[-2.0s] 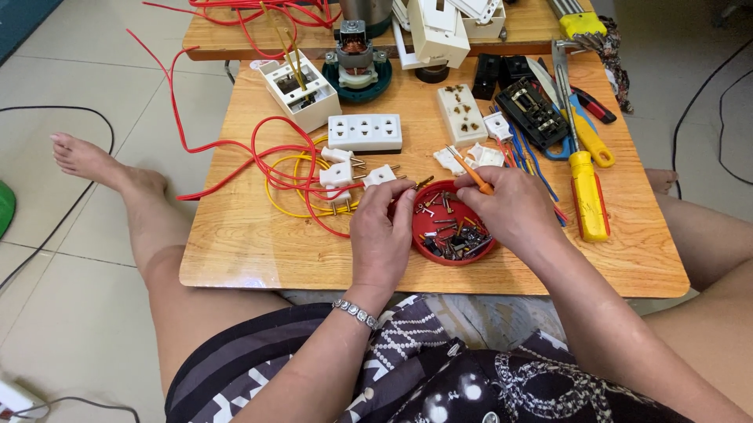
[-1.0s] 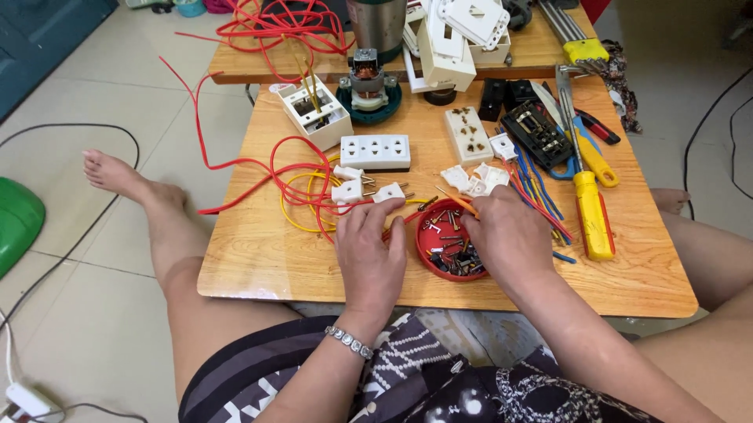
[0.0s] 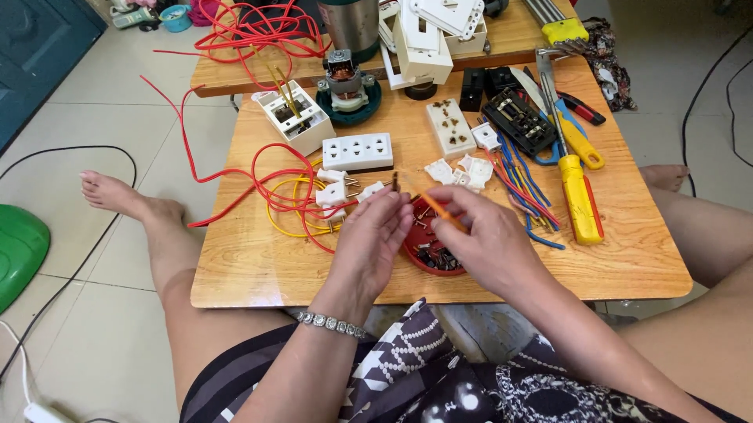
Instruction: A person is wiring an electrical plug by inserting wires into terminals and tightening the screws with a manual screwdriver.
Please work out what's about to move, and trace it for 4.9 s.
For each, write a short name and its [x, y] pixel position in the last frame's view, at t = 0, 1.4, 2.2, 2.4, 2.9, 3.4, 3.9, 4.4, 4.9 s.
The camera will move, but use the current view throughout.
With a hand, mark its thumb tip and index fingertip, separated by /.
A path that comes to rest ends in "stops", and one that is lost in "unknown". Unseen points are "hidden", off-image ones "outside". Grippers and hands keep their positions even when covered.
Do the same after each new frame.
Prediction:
small orange screwdriver: [438, 208] [418, 214] [420, 217] [417, 217] [414, 217] [425, 223] [422, 222] [421, 221] [425, 213]
left hand: [396, 195]/[394, 187] [382, 194]/[388, 187] [381, 198]/[386, 188] [381, 198]/[386, 188] [382, 199]/[386, 188] [381, 199]/[385, 188] [382, 200]/[387, 188] [386, 201]/[390, 189] [381, 197]/[387, 188]
right hand: [436, 225]/[427, 197] [436, 223]/[420, 215] [437, 237]/[438, 233] [436, 225]/[434, 253] [430, 233]/[428, 239] [424, 241]/[434, 229] [427, 239]/[425, 233] [430, 238]/[423, 238] [440, 216]/[428, 231]

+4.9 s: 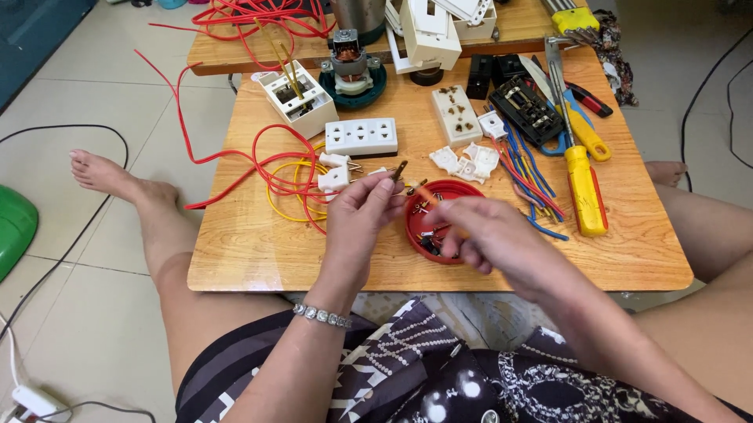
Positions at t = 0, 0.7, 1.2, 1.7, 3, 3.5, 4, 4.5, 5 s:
small orange screwdriver: [431, 200] [478, 183] [472, 181] [468, 187] [424, 184] [426, 189] [440, 204] [429, 192] [439, 196]
brass terminal strip: [399, 170] [442, 198] [442, 198] [442, 198] hidden hidden hidden hidden hidden
brass terminal strip: [418, 186] [418, 186] [418, 186] [419, 182] [407, 156] stops
left hand: [386, 182]/[393, 173] [400, 188]/[401, 185] [398, 191]/[397, 194] [398, 206]/[395, 200] [395, 175]/[399, 157] [397, 176]/[404, 153] [397, 168]/[406, 153] stops
right hand: [447, 203]/[433, 218] [488, 189]/[475, 198] [483, 193]/[471, 202] [478, 195]/[464, 204] [438, 194]/[425, 192] [440, 195]/[427, 194] [443, 190]/[421, 198] [433, 206]/[426, 196] [438, 213]/[428, 181]

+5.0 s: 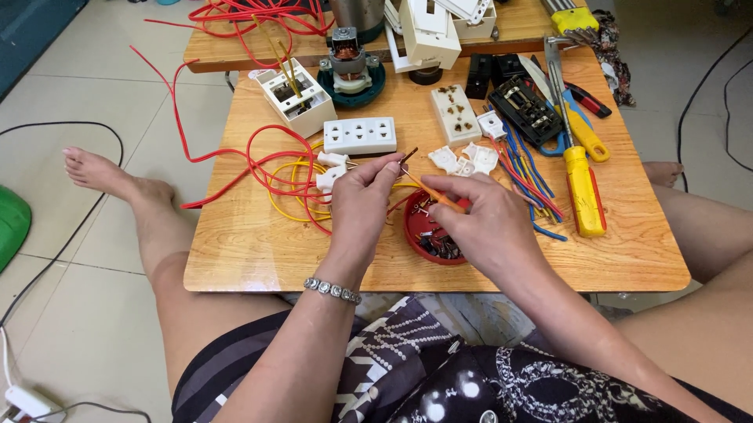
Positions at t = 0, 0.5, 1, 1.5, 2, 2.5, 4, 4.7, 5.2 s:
small orange screwdriver: [437, 195] [431, 188] [444, 184] [437, 193] [437, 194] [435, 193] [444, 200] [503, 201] [495, 205]
brass terminal strip: [408, 156] [407, 155] [410, 149] [406, 147] [406, 149] [406, 147] [422, 154] [435, 198] [429, 197]
left hand: [394, 168]/[401, 153] [393, 165]/[399, 150] [415, 168]/[403, 150] [397, 155]/[400, 149] [400, 156]/[398, 148] [400, 155]/[398, 147] [413, 157]/[414, 150] [438, 207]/[440, 191] [378, 195]/[377, 169]
right hand: [435, 212]/[425, 180] [444, 199]/[432, 187] [451, 204]/[445, 180] [432, 213]/[444, 195] [433, 212]/[442, 202] [432, 208]/[438, 205] [453, 190]/[460, 202] [500, 175]/[479, 189] [494, 179]/[475, 196]

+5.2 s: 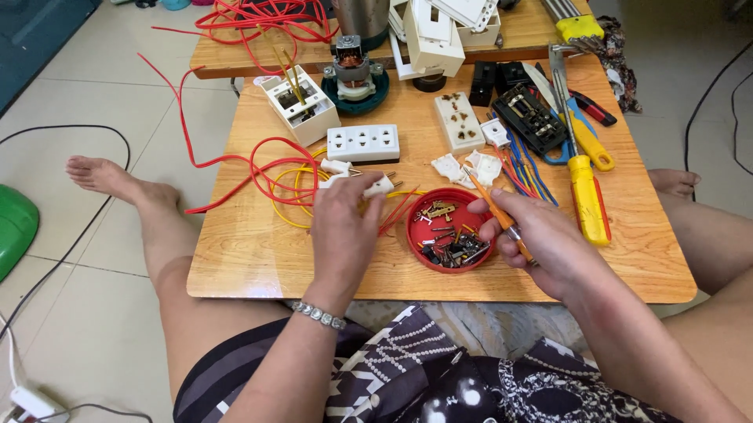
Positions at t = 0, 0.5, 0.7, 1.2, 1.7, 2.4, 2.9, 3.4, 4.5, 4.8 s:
small orange screwdriver: [499, 214] [518, 200] [498, 211] [501, 182] [436, 199] [446, 210] [436, 199] [430, 197] [445, 199] [443, 198]
red round dish of screws: [451, 230] [451, 230] [447, 231] [438, 213] stops
white two-pin plug: [379, 186] [376, 181] [365, 158] [407, 163] [406, 172] [411, 173] [414, 176] [405, 172] [404, 161] [406, 162]
red electrical cord: [255, 175] [251, 176] [245, 173] [258, 172] [266, 168] stops
left hand: [381, 202]/[381, 177] [376, 194]/[371, 168] [368, 173]/[355, 148] [415, 181]/[394, 147] [407, 190]/[396, 159] [410, 191]/[406, 170] [413, 192]/[410, 172] [408, 190]/[405, 174] [412, 173]/[403, 155] [411, 180]/[407, 156]
right hand: [498, 188]/[479, 204] [489, 223]/[510, 212] [488, 227]/[494, 225] [491, 197]/[489, 189] [449, 212]/[440, 196] [453, 200]/[445, 210] [441, 213]/[438, 202] [438, 213]/[429, 199] [453, 182]/[451, 185] [445, 186]/[445, 192]

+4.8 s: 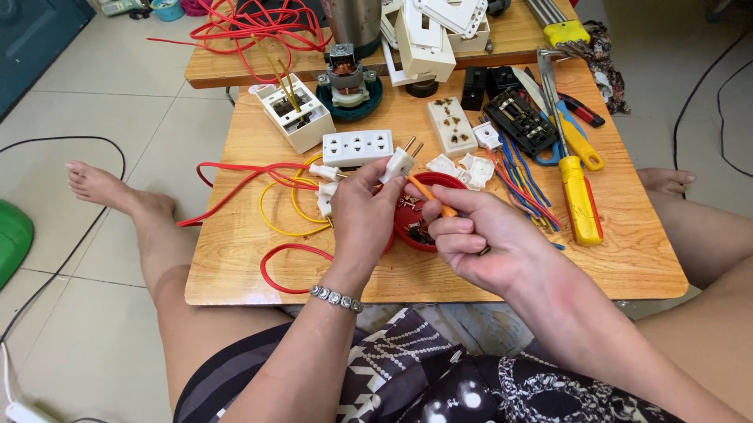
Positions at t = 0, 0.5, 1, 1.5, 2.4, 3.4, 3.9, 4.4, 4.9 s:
small orange screwdriver: [435, 201] [429, 199] [431, 198] [436, 203] [452, 209] [452, 212] [445, 209] [452, 212] [444, 207]
white two-pin plug: [398, 166] [400, 172] [405, 173] [408, 177] [412, 186] stops
left hand: [403, 183]/[399, 160] [400, 190]/[396, 168] [406, 188]/[400, 171] [408, 193]/[402, 175] [414, 202]/[413, 187] [412, 206]/[413, 189] stops
right hand: [437, 188]/[437, 195] [433, 195]/[422, 192] [447, 209]/[427, 192] [449, 224]/[429, 195] [463, 231]/[452, 207] [461, 233]/[451, 209] [464, 221]/[451, 215] [462, 233]/[452, 209] [463, 223]/[451, 209]

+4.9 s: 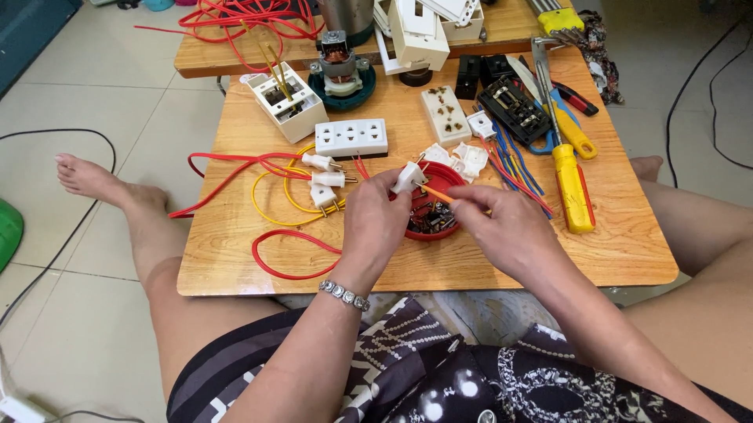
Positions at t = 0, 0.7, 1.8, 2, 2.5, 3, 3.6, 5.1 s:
small orange screwdriver: [441, 196] [450, 200] [458, 196] [459, 181] [444, 151] [457, 148] [426, 161] [449, 142]
white two-pin plug: [409, 177] [409, 179] [410, 171] [394, 158] [409, 164] [401, 170] [394, 164] [407, 172]
white plug cover: hidden hidden hidden hidden [416, 162] [432, 154] [454, 148] hidden
left hand: [409, 199]/[409, 178] [411, 196]/[409, 179] [391, 179]/[406, 155] [392, 173]/[390, 146] [416, 186]/[407, 152] [399, 195]/[396, 155] [394, 184]/[384, 156] [405, 181]/[401, 165]
right hand: [460, 213]/[448, 199] [461, 218]/[450, 196] [471, 215]/[459, 193] [477, 199]/[468, 185] [415, 157]/[433, 158] [427, 167]/[436, 162] [426, 171]/[421, 167] [428, 156]/[425, 151]

